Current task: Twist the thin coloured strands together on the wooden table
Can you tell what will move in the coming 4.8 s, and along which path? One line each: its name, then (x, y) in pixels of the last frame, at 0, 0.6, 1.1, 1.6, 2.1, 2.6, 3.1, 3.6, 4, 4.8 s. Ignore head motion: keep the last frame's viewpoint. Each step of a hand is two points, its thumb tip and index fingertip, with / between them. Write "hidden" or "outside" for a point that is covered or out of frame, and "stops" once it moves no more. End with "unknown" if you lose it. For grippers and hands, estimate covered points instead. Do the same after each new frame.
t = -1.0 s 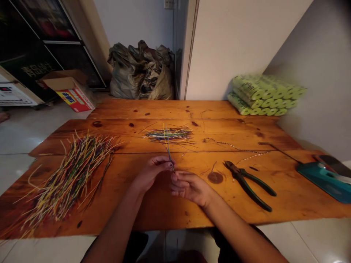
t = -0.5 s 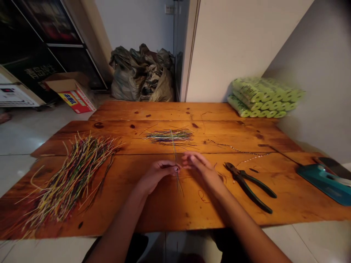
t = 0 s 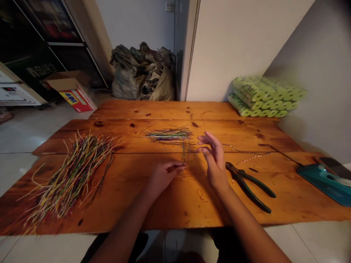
bunch of green and yellow thin strands: (184, 157) (188, 160) (188, 158) (189, 159) (187, 158) (181, 155) (162, 146) (160, 145) (158, 145) (168, 148)
left hand: (184, 167)/(185, 166) (187, 170)/(188, 168) (187, 169)/(188, 168) (186, 168)/(187, 168) (185, 167)/(187, 167) (182, 164)/(183, 164) (168, 152)/(168, 151) (165, 150)/(165, 149) (163, 149)/(163, 148) (172, 153)/(172, 151)
right hand: (204, 149)/(205, 132) (195, 140)/(183, 124) (194, 140)/(184, 129) (207, 130)/(203, 128) (200, 137)/(196, 136) (209, 133)/(203, 124) (210, 175)/(203, 173) (193, 194)/(184, 187) (166, 242)/(157, 233) (189, 179)/(187, 180)

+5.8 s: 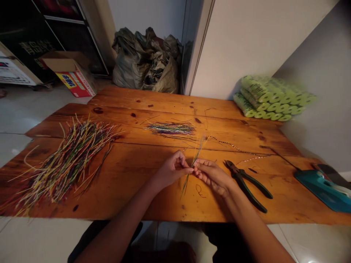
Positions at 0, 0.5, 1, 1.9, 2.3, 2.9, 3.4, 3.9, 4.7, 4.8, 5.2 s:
bunch of green and yellow thin strands: (192, 165) (194, 167) (193, 167) (192, 181) (186, 175) (183, 169) (182, 169) (181, 165) (182, 162) stops
left hand: (194, 169)/(183, 165) (194, 173)/(185, 166) (192, 170)/(182, 164) (189, 181)/(190, 173) (189, 179)/(185, 174) (188, 170)/(186, 171) (190, 169)/(188, 171) (187, 164)/(187, 167) (187, 163)/(187, 163) stops
right hand: (193, 164)/(194, 167) (195, 167)/(193, 168) (195, 166)/(191, 163) (190, 177)/(190, 180) (189, 177)/(189, 179) (192, 170)/(188, 176) (195, 166)/(192, 167) (192, 167)/(188, 166) (191, 165)/(188, 168) (191, 164)/(188, 166) (193, 163)/(189, 164)

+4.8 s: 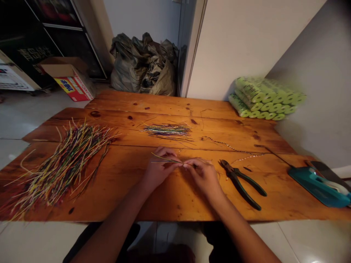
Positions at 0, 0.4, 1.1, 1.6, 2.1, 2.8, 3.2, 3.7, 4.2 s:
bunch of green and yellow thin strands: (176, 162) (176, 161) (177, 160) (176, 158) (175, 158) (176, 160) (172, 157) stops
left hand: (181, 163)/(181, 163) (180, 163)/(181, 162) (182, 163)/(181, 161) (181, 159)/(181, 158) (179, 159)/(180, 160) (180, 160)/(181, 163) (176, 157)/(178, 160) (174, 155)/(175, 157) (177, 159)/(178, 161)
right hand: (185, 164)/(183, 166) (187, 163)/(183, 164) (185, 164)/(183, 165) (185, 161)/(183, 162) (191, 156)/(180, 165) (182, 164)/(183, 165) (183, 161)/(181, 156) (183, 159)/(181, 154) (182, 160)/(183, 157)

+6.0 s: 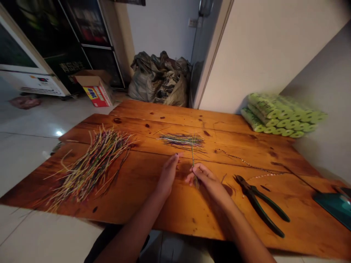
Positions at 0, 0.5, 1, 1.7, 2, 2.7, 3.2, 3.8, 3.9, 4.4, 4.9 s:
bunch of green and yellow thin strands: (194, 167) (116, 168) hidden hidden hidden hidden hidden hidden hidden hidden hidden
bunch of purple and orange thin strands: hidden hidden hidden hidden hidden (185, 135) (185, 133) (182, 155) (184, 156) (185, 160) (184, 163)
right hand: (193, 167)/(192, 172) (108, 167)/(112, 177) (126, 156)/(130, 153) (185, 149)/(185, 148) (186, 148)/(186, 149) (188, 136)/(189, 136) (186, 133)/(186, 133) (182, 150)/(183, 152) (183, 153)/(184, 154) (186, 160)/(186, 161) (183, 161)/(184, 165)

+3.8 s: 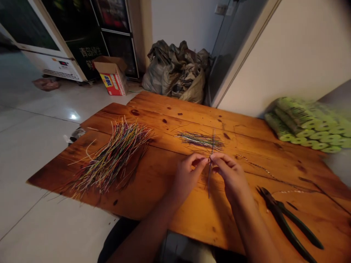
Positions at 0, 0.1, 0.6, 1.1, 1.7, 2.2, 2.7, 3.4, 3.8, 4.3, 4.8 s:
bunch of purple and orange thin strands: (211, 161) (211, 162) (211, 165) (208, 168) (200, 165) (203, 165) (201, 166) (204, 169) (202, 161) (199, 160) (199, 159)
left hand: (205, 158)/(208, 160) (209, 163)/(209, 163) (209, 163)/(211, 162) (207, 163)/(207, 163) (200, 159)/(199, 158) (201, 158)/(201, 159) (199, 157)/(199, 158) (201, 157)/(201, 159) (198, 154)/(197, 155) (188, 151)/(188, 150) (187, 150)/(187, 150)
right hand: (212, 156)/(211, 157) (212, 159)/(211, 160) (212, 166)/(210, 166) (209, 166)/(208, 170) (213, 160)/(210, 155) (215, 154)/(212, 148) (215, 155)/(212, 148) (233, 165)/(224, 149) (233, 180)/(224, 161) (230, 186)/(218, 168) (227, 188)/(215, 172)

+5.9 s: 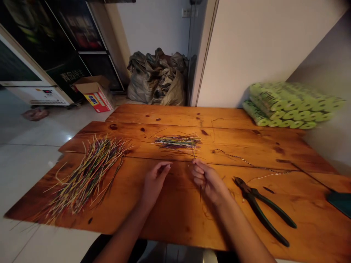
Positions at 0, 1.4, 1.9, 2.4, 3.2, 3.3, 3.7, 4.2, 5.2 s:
bunch of purple and orange thin strands: (197, 169) (230, 156) (230, 155) (223, 157) (228, 156) (229, 156) (232, 155) (190, 162) (184, 164)
yellow thin strands: hidden hidden (161, 129) (162, 106) (198, 158) (197, 159) (178, 136) (189, 156) (179, 161)
right hand: (196, 160)/(196, 164) (231, 152)/(226, 153) (231, 152)/(226, 154) (222, 152)/(213, 153) unknown

